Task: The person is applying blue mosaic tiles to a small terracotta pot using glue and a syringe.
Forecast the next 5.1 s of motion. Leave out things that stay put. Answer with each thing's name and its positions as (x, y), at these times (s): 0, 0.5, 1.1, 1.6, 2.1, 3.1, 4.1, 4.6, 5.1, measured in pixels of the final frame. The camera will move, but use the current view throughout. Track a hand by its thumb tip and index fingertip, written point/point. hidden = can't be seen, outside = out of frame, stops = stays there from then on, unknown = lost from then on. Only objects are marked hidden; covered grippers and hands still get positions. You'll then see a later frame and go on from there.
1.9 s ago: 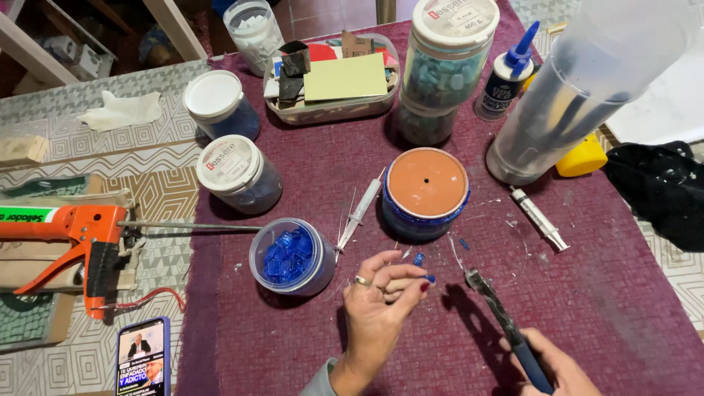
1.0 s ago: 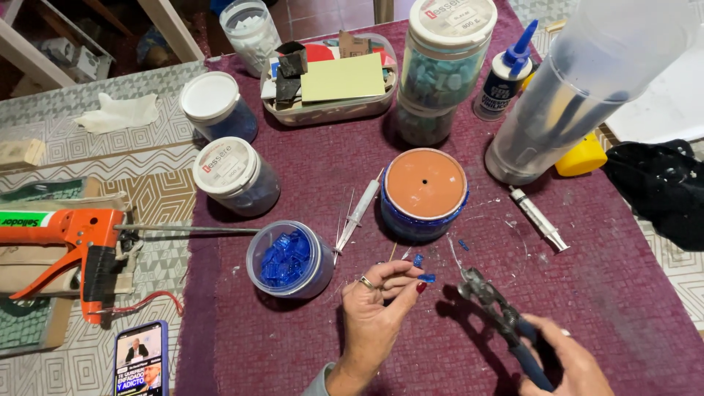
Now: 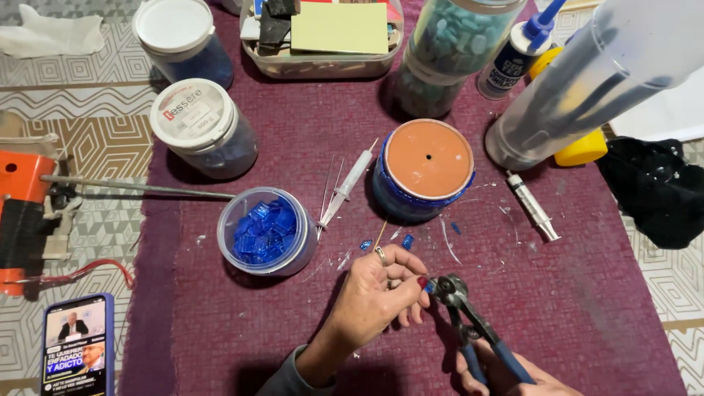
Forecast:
wheeled tile nippers with blue handles: (471, 324) (462, 329) (461, 329) (460, 328) (460, 330) (457, 337) (463, 333) (479, 306) (485, 308)
small blue glass tile: (430, 286) (426, 292) (424, 293) (424, 294) (426, 296) (424, 302) (429, 299) (427, 278) (434, 281)
left hand: (420, 285)/(421, 275) (414, 290)/(416, 282) (411, 289)/(414, 283) (412, 291)/(415, 285) (415, 293)/(416, 287) (414, 297)/(416, 294) (413, 297)/(419, 292) (413, 284)/(411, 272) (423, 287)/(437, 276)
right hand: (515, 388)/(459, 366) outside/(454, 375) (498, 390)/(459, 380) (496, 394)/(451, 375) (498, 386)/(448, 374) (467, 370)/(444, 379) (488, 378)/(454, 387) (504, 361)/(513, 299) (491, 358)/(515, 289)

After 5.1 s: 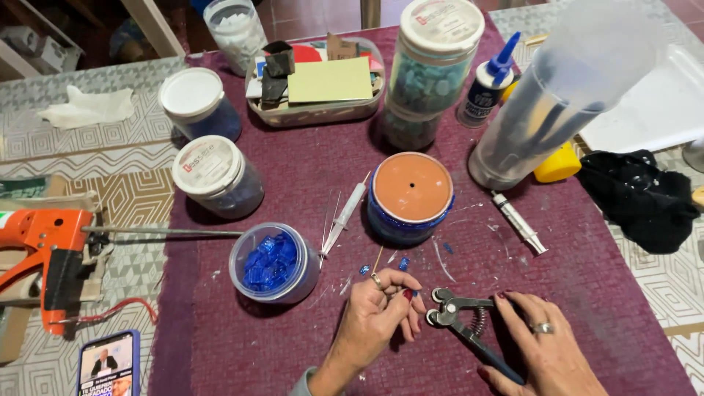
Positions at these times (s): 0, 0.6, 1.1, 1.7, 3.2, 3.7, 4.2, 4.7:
wheeled tile nippers with blue handles: (475, 321) (491, 319) stops
small blue glass tile: (415, 294) (444, 313) (451, 296) (465, 216) hidden hidden hidden hidden
left hand: (405, 300)/(417, 289) (432, 329)/(446, 326) (442, 320)/(432, 293) (434, 305)/(437, 288) (389, 268)/(400, 253) (424, 276)/(423, 262) (447, 275)/(442, 268) (398, 267)/(400, 261)
right hand: (485, 371)/(498, 300) (455, 333)/(453, 319) (477, 300)/(469, 292) (466, 236)/(466, 218) (521, 285)/(520, 258) outside/(528, 307) (528, 362)/(527, 306) (546, 339)/(541, 275)

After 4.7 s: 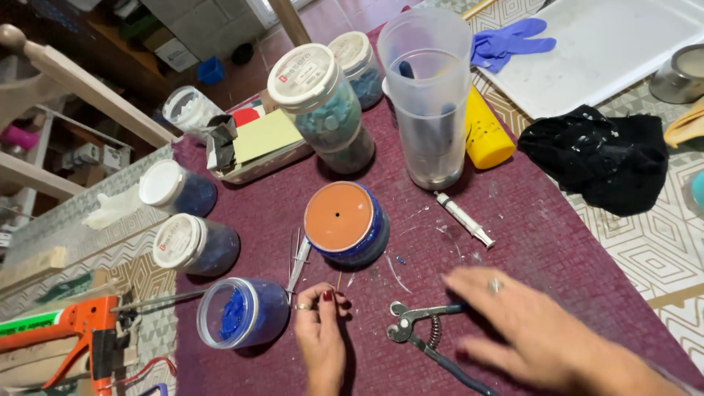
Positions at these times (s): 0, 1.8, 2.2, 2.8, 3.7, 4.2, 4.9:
wheeled tile nippers with blue handles: (435, 331) (463, 340) (444, 340) (446, 338) (429, 338) (426, 343) (423, 344)
small blue glass tile: hidden (333, 327) (339, 323) (339, 321) (343, 316) stops
left hand: (328, 297)/(331, 291) (313, 344)/(290, 334) (319, 339)/(294, 329) (321, 336)/(295, 328) (326, 334)/(296, 325) stops
right hand: (463, 346)/(447, 281) (468, 352)/(458, 390) (457, 365)/(439, 381) (460, 363)/(446, 387) (423, 393)/(423, 390) (438, 374)/(417, 394) (439, 379)/(415, 392)

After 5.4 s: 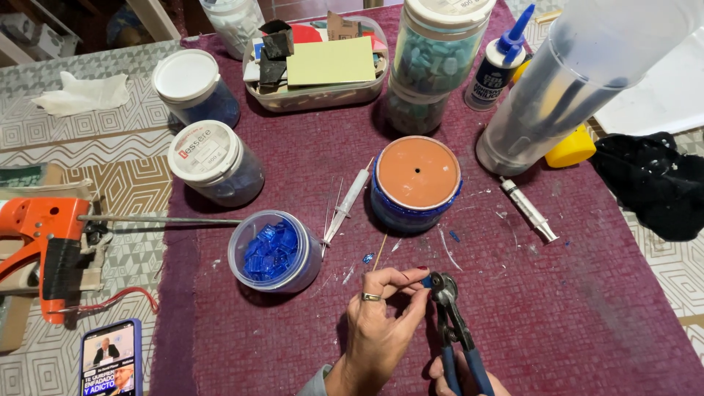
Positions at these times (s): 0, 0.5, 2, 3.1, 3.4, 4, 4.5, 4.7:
wheeled tile nippers with blue handles: (453, 324) (452, 325) (455, 325) (454, 326) (454, 327) (461, 326) (470, 322) (464, 322)
left hand: (427, 295)/(404, 282) (426, 296)/(403, 282) (423, 292)/(391, 279) (422, 291)/(396, 279) (422, 291)/(395, 279) (426, 295)/(409, 276) (412, 282)/(418, 270) (406, 279)/(418, 269)
right hand: (467, 366)/(433, 373) (443, 376)/(435, 376) (460, 363)/(434, 369) (462, 350)/(440, 379) (448, 366)/(443, 360) (469, 357)/(462, 387) (478, 356)/(464, 377) (481, 381)/(456, 364)

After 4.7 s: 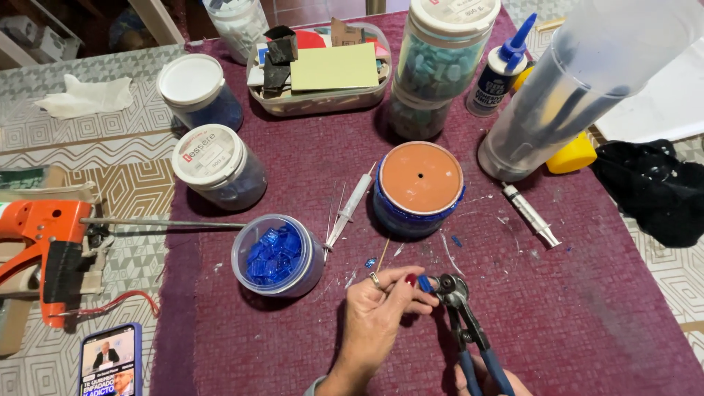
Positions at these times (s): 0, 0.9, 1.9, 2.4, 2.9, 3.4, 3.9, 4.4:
wheeled tile nippers with blue handles: (466, 326) (470, 324) (464, 325) (471, 324) (477, 343) (468, 344) stops
small blue glass tile: (425, 284) (427, 288) (419, 284) (423, 300) (423, 308) stops
left hand: (410, 283)/(422, 273) (417, 290)/(417, 280) (419, 298)/(428, 279) (410, 304)/(417, 294) (409, 308)/(415, 297) (410, 309)/(413, 302) stops
right hand: (483, 385)/(458, 368) (478, 360)/(464, 365) (497, 394)/(459, 365) (504, 395)/(467, 376) outside/(483, 384) outside/(468, 392) outside outside

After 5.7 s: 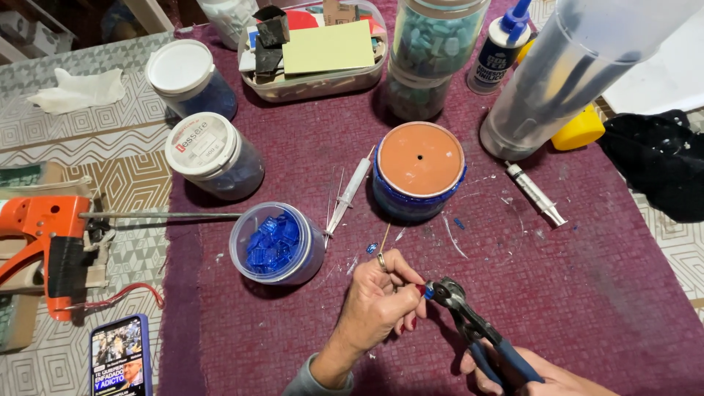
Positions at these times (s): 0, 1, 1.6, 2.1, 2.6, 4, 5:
wheeled tile nippers with blue handles: (473, 323) (471, 320) (489, 307) (487, 305) (484, 305) (473, 306) (488, 311)
small blue glass tile: (429, 291) (428, 289) (429, 269) (431, 272) (424, 271) (422, 268) (430, 242)
left hand: (414, 294)/(416, 288) (416, 292)/(415, 288) (413, 272)/(427, 264) (421, 275)/(426, 267) (417, 277)/(422, 262) (424, 285)/(422, 261) (393, 258)/(399, 245)
right hand: (521, 388)/(466, 373) (510, 384)/(471, 380) (509, 371)/(475, 360) (503, 364)/(472, 358) (523, 376)/(470, 358) (503, 381)/(458, 356) (500, 371)/(466, 359)

